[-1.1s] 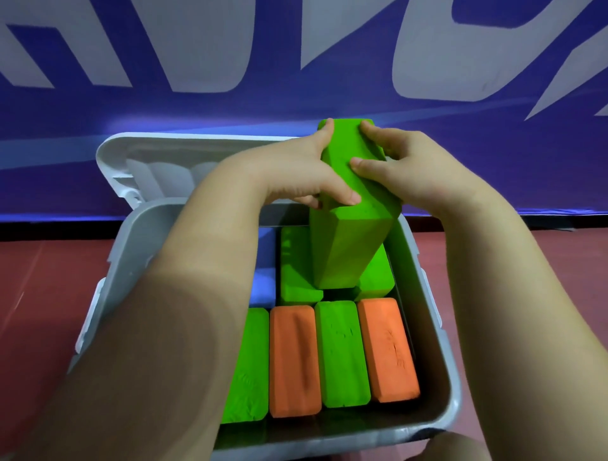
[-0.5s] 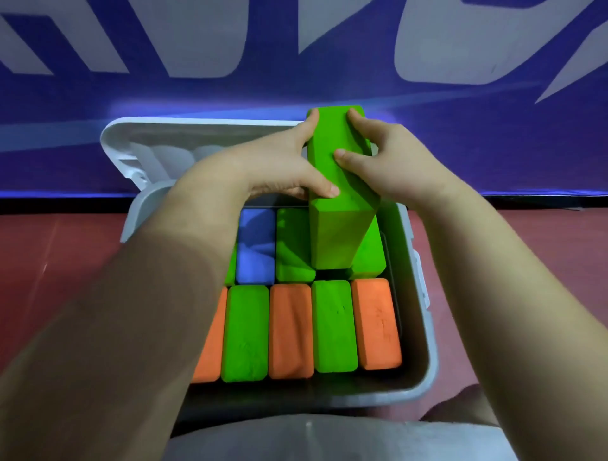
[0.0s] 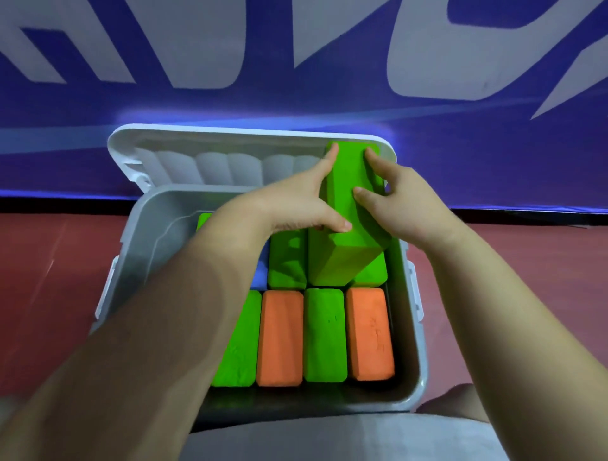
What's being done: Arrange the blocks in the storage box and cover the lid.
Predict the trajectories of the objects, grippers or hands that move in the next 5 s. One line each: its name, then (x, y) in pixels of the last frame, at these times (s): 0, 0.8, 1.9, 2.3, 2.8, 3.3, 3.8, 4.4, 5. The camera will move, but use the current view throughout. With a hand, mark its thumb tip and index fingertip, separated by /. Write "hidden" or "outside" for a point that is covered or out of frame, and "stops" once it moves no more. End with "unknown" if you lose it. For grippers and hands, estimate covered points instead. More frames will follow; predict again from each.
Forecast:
green foam block: (348, 211) (325, 238) (320, 247) (316, 250) (316, 250) (316, 250) (316, 250) hidden hidden
white plastic box lid: (252, 158) (252, 158) (252, 158) (252, 158) (259, 161) (261, 171) (257, 137) (249, 241) (263, 271)
left hand: (345, 233)/(333, 149) (319, 267)/(314, 192) (315, 278)/(310, 217) (312, 277)/(307, 224) (243, 157)/(237, 115) (249, 146)/(245, 145) (222, 79)/(224, 76) (224, 350)/(226, 306) (251, 410)/(245, 378)
right hand: (352, 187)/(365, 140) (325, 271)/(321, 194) (315, 277)/(315, 217) (318, 282)/(316, 218) (280, 154)/(289, 119) (265, 151)/(283, 142) (240, 85)/(270, 79) (251, 362)/(270, 309) (263, 428)/(281, 385)

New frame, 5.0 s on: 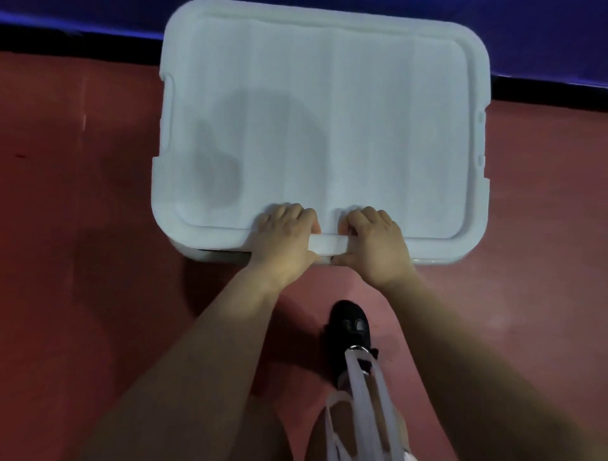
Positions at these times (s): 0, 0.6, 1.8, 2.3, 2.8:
white plastic box lid: (325, 131) (327, 158) stops
left hand: (321, 250)/(315, 226) (208, 166)/(193, 145) (181, 168)/(168, 158) (246, 129)/(241, 113) (494, 137)/(503, 115)
right hand: (330, 264)/(346, 234) (241, 176)/(239, 148) (170, 136)/(173, 133) (272, 126)/(269, 99) (466, 164)/(493, 151)

